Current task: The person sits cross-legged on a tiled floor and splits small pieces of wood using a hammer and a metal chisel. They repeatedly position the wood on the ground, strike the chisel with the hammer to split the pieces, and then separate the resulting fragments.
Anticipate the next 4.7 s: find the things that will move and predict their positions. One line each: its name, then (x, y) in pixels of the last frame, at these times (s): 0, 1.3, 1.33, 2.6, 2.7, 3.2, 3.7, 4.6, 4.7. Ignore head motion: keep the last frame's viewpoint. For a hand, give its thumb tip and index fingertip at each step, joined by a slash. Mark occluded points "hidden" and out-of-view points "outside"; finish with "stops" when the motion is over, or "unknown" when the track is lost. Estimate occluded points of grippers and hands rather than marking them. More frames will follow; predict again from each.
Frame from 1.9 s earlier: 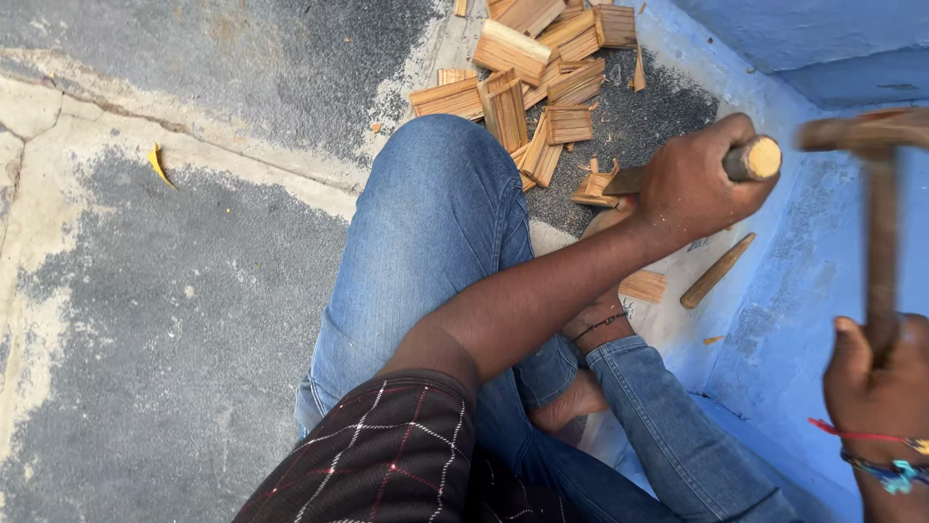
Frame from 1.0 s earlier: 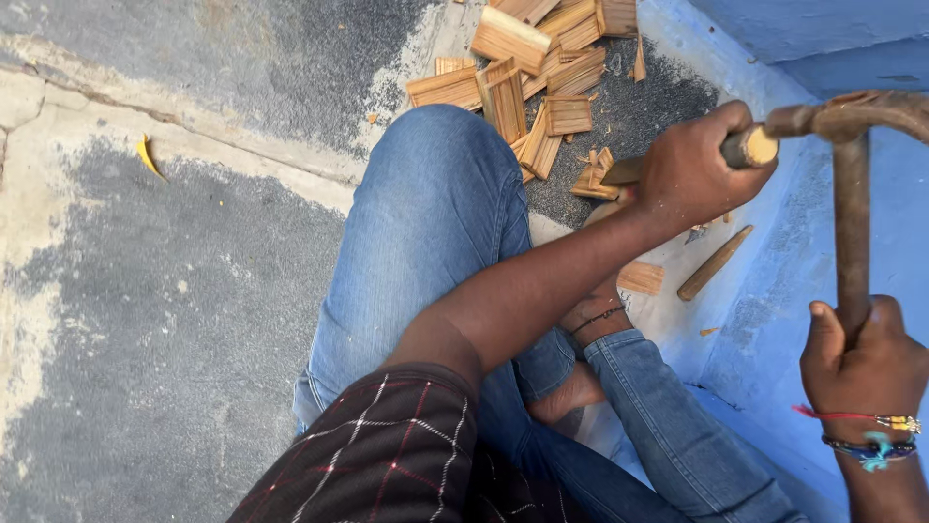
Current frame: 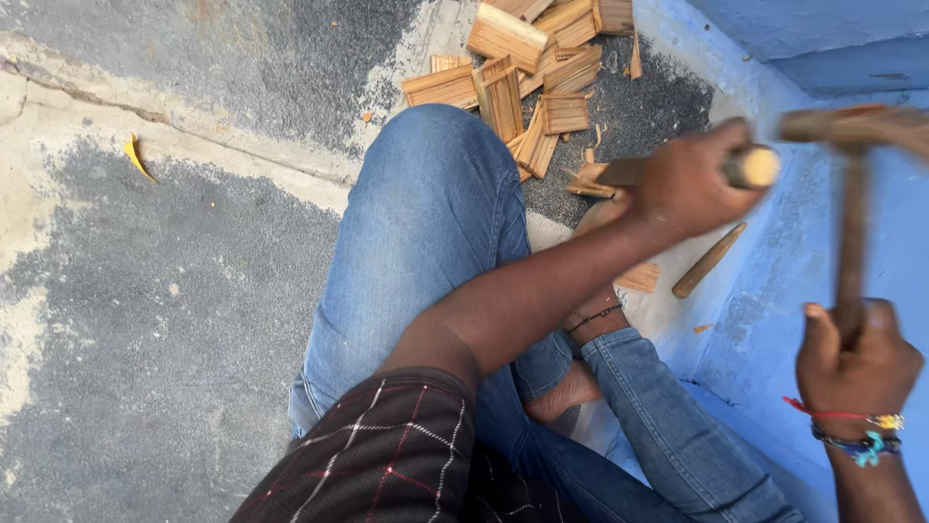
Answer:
claw hammer: (851, 203) (873, 223) (847, 219) (697, 311) (695, 311) (690, 314) stops
metal chisel: (688, 170) (687, 169) (681, 170) (434, 404) stops
small wood block: (589, 186) (589, 186) (589, 186) (637, 210) (629, 203) (581, 197) (626, 178) (624, 212) (623, 211)
left hand: (773, 176)/(746, 152) (772, 173)/(739, 158) (763, 173)/(732, 157) (633, 228)/(694, 197) (633, 213)/(689, 188) (597, 175)/(593, 161) (628, 166)/(628, 151) (610, 203)/(615, 191) (611, 203)/(616, 189)
right hand: (824, 313)/(843, 339) (814, 327)/(836, 348) (807, 327)/(832, 350) (737, 362)/(745, 349) (735, 360)/(741, 350) (725, 368)/(731, 360) (726, 372)/(730, 367) (721, 370)/(725, 362) (722, 369)/(726, 360)

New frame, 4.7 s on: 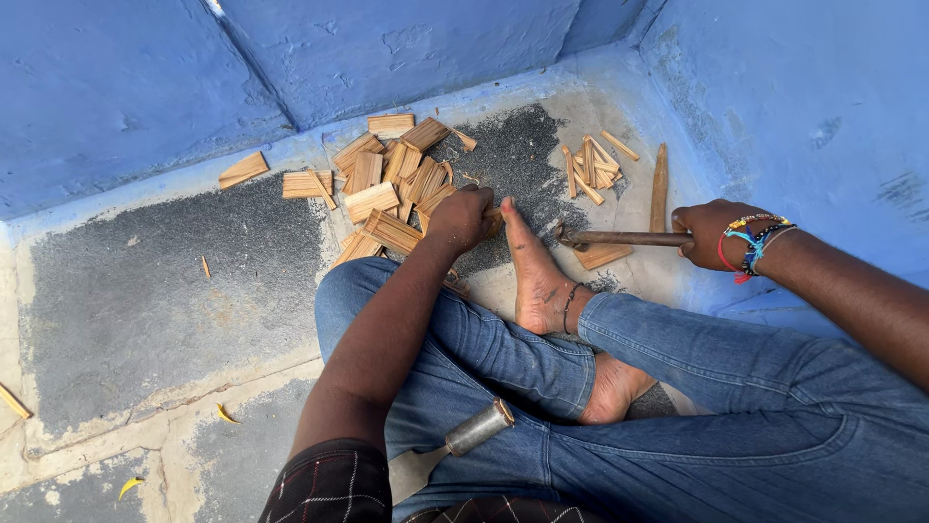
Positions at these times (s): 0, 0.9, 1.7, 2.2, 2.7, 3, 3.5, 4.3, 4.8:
claw hammer: (621, 238) (629, 226) (619, 231) (603, 109) (600, 115) (587, 144) (570, 139) (565, 155) (579, 145)
metal chisel: (450, 447) (449, 394) (483, 151) (482, 148) (472, 145) (480, 151) (474, 159) (477, 160) (480, 167)
left hand: (489, 221)/(484, 210) (473, 397)/(482, 360) (521, 135)/(499, 146) (522, 137)/(502, 146) (514, 131)/(489, 141) (516, 141)/(507, 133) (509, 145)/(498, 134) (512, 152)/(503, 144) (516, 158)/(499, 160)
right hand: (681, 253)/(686, 242) (684, 250)/(694, 245) (684, 250)/(697, 248) (673, 186)/(682, 179) (643, 189)/(659, 174) (653, 198)/(681, 184) (644, 194)/(677, 182) (633, 210)/(666, 193) (637, 205)/(665, 184)

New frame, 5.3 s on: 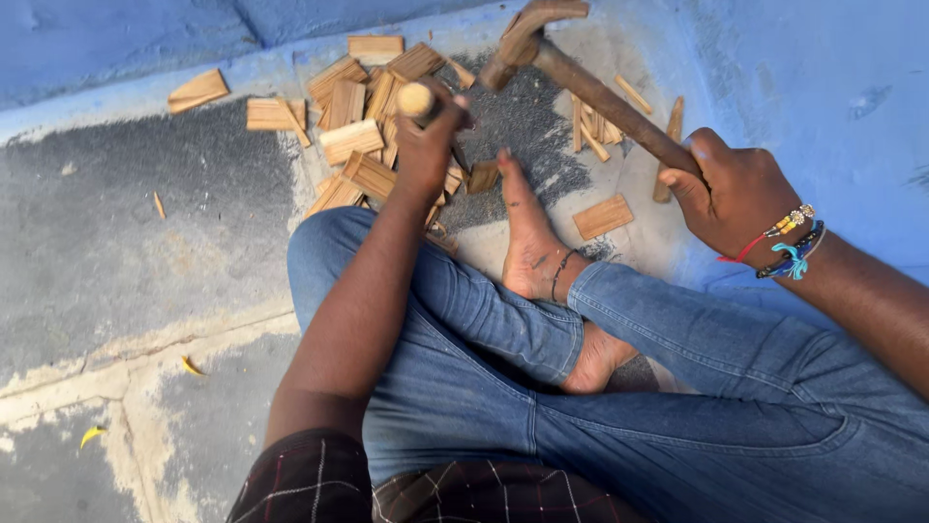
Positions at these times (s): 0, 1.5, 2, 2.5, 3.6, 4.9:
claw hammer: (598, 96) (595, 102) (609, 81) (663, 73) (709, 81) (585, 111)
metal chisel: (425, 123) (482, 106) (480, 99) (490, 96) (490, 103) (487, 118)
left hand: (461, 102)/(453, 111) (525, 96)/(515, 92) (524, 88)/(507, 90) (530, 87)/(511, 96) (535, 90)/(513, 104) (529, 103)/(504, 68)
right hand: (661, 178)/(690, 158) (688, 173)/(726, 156) (684, 167)/(722, 145) (680, 155)/(720, 136) (692, 147)/(729, 137) (663, 186)/(689, 157)

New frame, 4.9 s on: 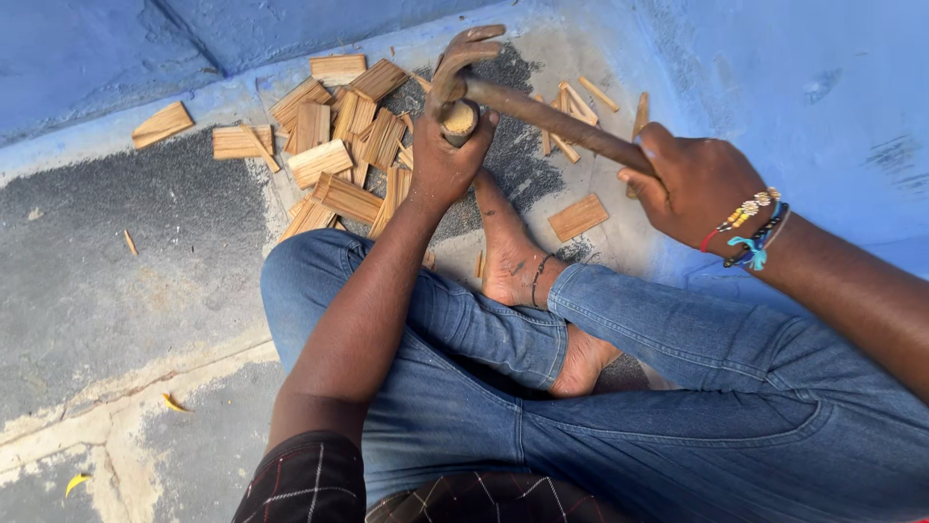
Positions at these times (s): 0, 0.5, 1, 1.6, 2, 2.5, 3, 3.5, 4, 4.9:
claw hammer: (549, 119) (576, 81) (593, 79) (711, 67) (594, 80) (629, 70) (569, 111) (577, 98) (592, 67) (622, 71)
metal chisel: (456, 131) (405, 123) (448, 121) (469, 121) (464, 119) (473, 118) (477, 120) (470, 121) (405, 133) (441, 78)
left hand: (494, 114)/(468, 83) (448, 99)/(434, 112) (494, 110)/(470, 115) (512, 108)/(487, 119) (507, 105)/(486, 111) (514, 105)/(490, 113) (513, 110)/(497, 94) (512, 110)/(492, 109) (429, 98)/(418, 111) (486, 60)/(471, 82)
right hand: (627, 184)/(649, 156) (635, 171)/(662, 159) (636, 170)/(664, 161) (679, 141)/(705, 144) (657, 157)/(693, 150) (650, 144)/(682, 146) (641, 173)/(659, 161) (645, 168)/(663, 153) (639, 162)/(668, 158) (642, 157)/(666, 155)

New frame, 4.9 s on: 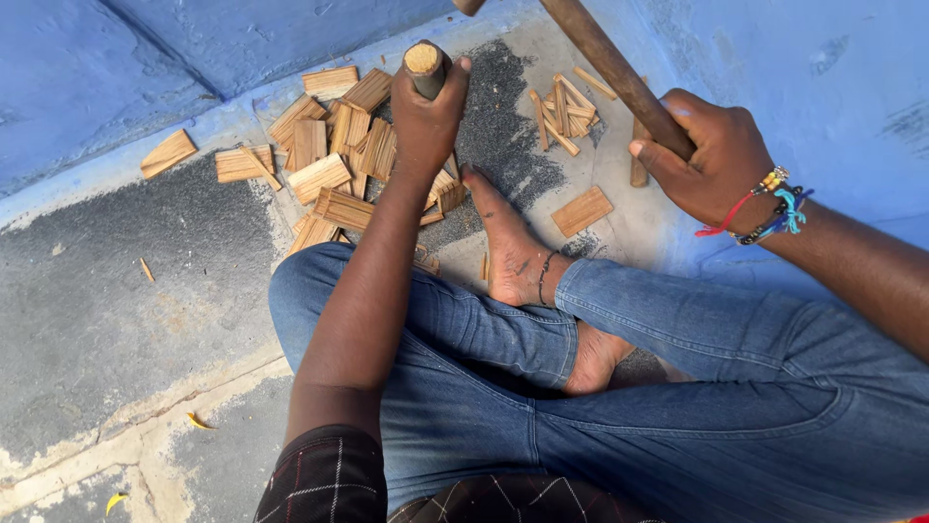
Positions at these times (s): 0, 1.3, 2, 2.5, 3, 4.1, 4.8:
claw hammer: (607, 61) (557, 69) (574, 164) (570, 193) (570, 200) (587, 211) (587, 211)
metal chisel: (427, 80) (438, 113) (421, 374) (416, 387) stops
split wood piece: hidden hidden (412, 204) (419, 210) (405, 175) (455, 152) (436, 146)
left hand: (467, 60)/(454, 83) (478, 94)/(455, 105) (453, 392)/(425, 343) (442, 239)/(431, 222) (413, 198)/(410, 183) (471, 164)/(452, 151) (452, 156)/(434, 149)
right hand: (634, 148)/(659, 144) (639, 139)/(671, 124) (630, 205)/(628, 194) (636, 231)/(616, 191) (630, 252)/(608, 211) (579, 206)/(577, 189) (450, 139)/(450, 138)

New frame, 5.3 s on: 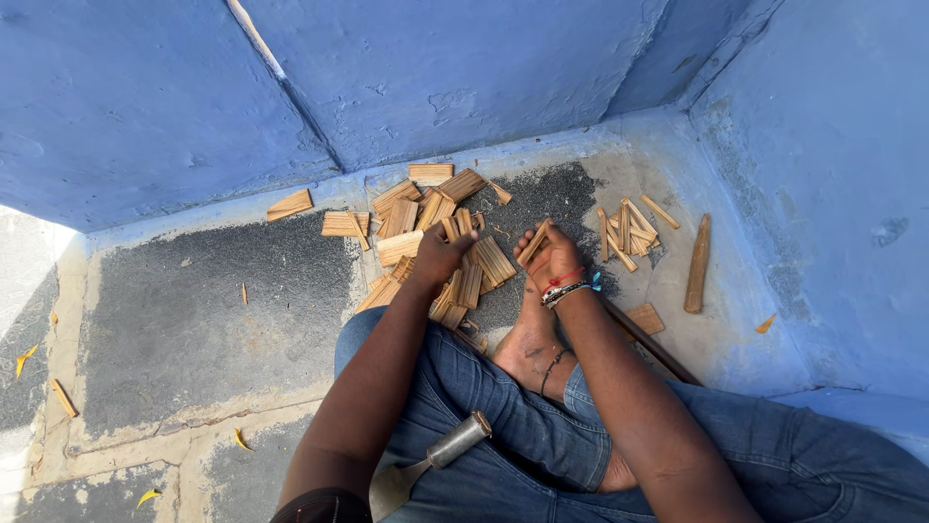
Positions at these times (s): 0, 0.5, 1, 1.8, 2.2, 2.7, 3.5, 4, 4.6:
split wood piece: (460, 225) (481, 242) (482, 243) (494, 242) (504, 254) (501, 258) (480, 238) (492, 253) (492, 241)
thin wood strips: (533, 243) (521, 247) (527, 252) (532, 253) (531, 255) (532, 257) (533, 255) (516, 260) (528, 262)
left hand: (476, 234)/(470, 234) (501, 254)/(492, 250) (501, 245)/(495, 251) (511, 245)/(511, 246) (520, 265)/(505, 252) (510, 251)/(501, 255) (469, 230)/(474, 236) (494, 239)/(494, 249) (494, 246)/(488, 244)
right hand: (547, 220)/(540, 226) (507, 242)/(507, 243) (512, 241)/(514, 245) (520, 238)/(516, 238) (514, 244)/(515, 245) (514, 243)/(517, 247) (523, 238)/(519, 238) (527, 237)/(526, 242) (517, 244)/(525, 243)

